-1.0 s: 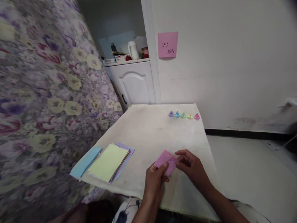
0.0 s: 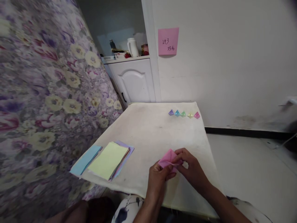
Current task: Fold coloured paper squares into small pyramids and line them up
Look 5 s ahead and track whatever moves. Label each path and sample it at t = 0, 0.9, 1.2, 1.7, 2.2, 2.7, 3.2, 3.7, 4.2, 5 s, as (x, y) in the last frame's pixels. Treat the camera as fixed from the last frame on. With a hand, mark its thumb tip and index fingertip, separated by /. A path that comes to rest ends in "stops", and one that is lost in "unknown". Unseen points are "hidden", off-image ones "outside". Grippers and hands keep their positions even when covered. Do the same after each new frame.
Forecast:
left hand: (173, 164)/(172, 160) (173, 165)/(174, 163) (170, 166)/(174, 164) (162, 158)/(172, 163) (168, 161)/(171, 163) (171, 165)/(169, 166) (169, 163)/(170, 164) (173, 165)/(173, 165) (169, 161)/(170, 161) (171, 163)/(172, 161)
right hand: (177, 164)/(175, 164) (175, 164)/(172, 164) (177, 165)/(170, 165) (178, 167)/(171, 168) (177, 165)/(175, 167) (173, 165)/(176, 153) (174, 165)/(174, 154) stops

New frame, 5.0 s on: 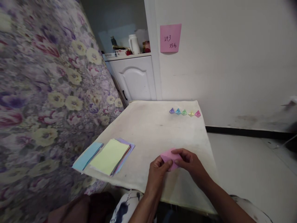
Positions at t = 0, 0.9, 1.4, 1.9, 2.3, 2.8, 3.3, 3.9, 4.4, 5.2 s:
pink folded paper: (171, 159) (168, 159) (170, 160) (174, 160) (175, 161) (176, 164) (176, 163) (172, 159) (170, 159) (172, 161)
left hand: (172, 160)/(173, 159) (170, 161)/(167, 159) (170, 161)/(169, 162) (170, 161)/(169, 162) (172, 161)/(172, 164) (172, 160)/(173, 168) (174, 160)/(172, 165) (176, 161)/(176, 161) (174, 161)/(174, 161) (174, 162)/(175, 166)
right hand: (176, 161)/(173, 153) (174, 162)/(172, 160) (174, 162)/(173, 160) (178, 159)/(181, 161) (177, 161)/(177, 165) (176, 162)/(178, 166) (177, 160)/(179, 164) (180, 158)/(179, 156) (182, 158)/(177, 160) (179, 161)/(174, 162)

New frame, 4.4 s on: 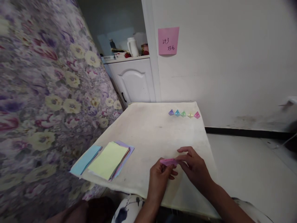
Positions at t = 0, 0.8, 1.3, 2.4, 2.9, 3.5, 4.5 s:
pink folded paper: (169, 162) (171, 163) (169, 163) (174, 161) (174, 161) (176, 166) (177, 166)
left hand: (174, 163)/(174, 164) (174, 165)/(174, 169) (172, 167)/(173, 165) (174, 163)/(173, 164) (176, 163)/(176, 166) (175, 162)/(176, 169) (179, 167)/(179, 171)
right hand: (181, 161)/(177, 163) (178, 164)/(174, 165) (174, 167)/(171, 169) (178, 164)/(177, 156) (176, 163)/(175, 159) (176, 159)/(177, 164) (177, 158)/(179, 164)

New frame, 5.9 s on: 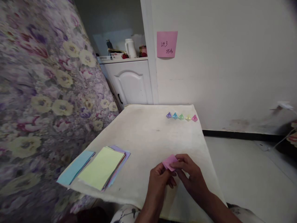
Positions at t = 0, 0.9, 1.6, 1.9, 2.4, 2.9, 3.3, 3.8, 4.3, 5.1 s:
pink folded paper: (170, 162) (169, 163) (169, 164) (170, 163) (171, 165) (169, 163) (176, 171) (175, 173) (168, 169) (169, 169)
left hand: (174, 166)/(175, 171) (165, 160)/(171, 166) (171, 163)/(173, 166) (172, 165)/(174, 166) (169, 164)/(171, 170) (170, 166)/(170, 171) (177, 172)/(176, 177) (175, 172)/(172, 168) (173, 169)/(170, 173) (175, 171)/(171, 173)
right hand: (178, 170)/(171, 167) (176, 169)/(172, 163) (176, 169)/(174, 164) (177, 167)/(176, 158) (174, 167)/(176, 171) (172, 167)/(175, 171) (177, 163)/(180, 169) (174, 170)/(176, 170) (173, 170)/(175, 173) (176, 169)/(175, 170)

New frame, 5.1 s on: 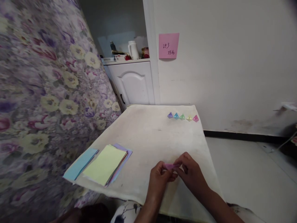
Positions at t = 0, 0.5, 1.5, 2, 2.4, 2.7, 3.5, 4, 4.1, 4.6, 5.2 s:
pink folded paper: (170, 167) (170, 166) (172, 165) (172, 167) (171, 166) (171, 166) (165, 164) (162, 163) (163, 165) (172, 171) (171, 171)
left hand: (176, 168)/(171, 171) (175, 170)/(173, 172) (172, 166)/(172, 168) (176, 169)/(175, 172) (174, 168)/(174, 171) (174, 169)/(174, 171) (165, 165)/(168, 168) (165, 163)/(168, 165) (166, 164)/(169, 165) (173, 169)/(172, 172) (172, 170)/(171, 168)
right hand: (176, 167)/(176, 168) (175, 168)/(173, 171) (175, 166)/(176, 159) (174, 167)/(175, 167) (177, 166)/(176, 163) (175, 167)/(175, 167) (176, 172)/(166, 167) (176, 174)/(164, 167) (176, 171)/(167, 164) (174, 165)/(176, 169) (172, 166)/(173, 172)

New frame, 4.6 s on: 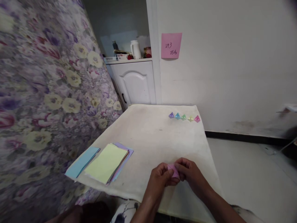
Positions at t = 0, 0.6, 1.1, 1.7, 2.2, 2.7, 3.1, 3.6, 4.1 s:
left hand: (174, 169)/(174, 172) (173, 170)/(172, 168) (170, 167)/(175, 168) (169, 167)/(169, 169) (171, 167)/(170, 170) (170, 169)/(172, 169) (169, 170)/(173, 170) (169, 169)/(171, 171) (166, 168)/(168, 163)
right hand: (175, 165)/(177, 169) (174, 166)/(175, 171) (170, 173)/(173, 174) (174, 168)/(176, 170) (174, 167)/(174, 171) (174, 169)/(176, 170) (173, 170)/(175, 171) (173, 170)/(175, 172) (175, 169)/(176, 170)

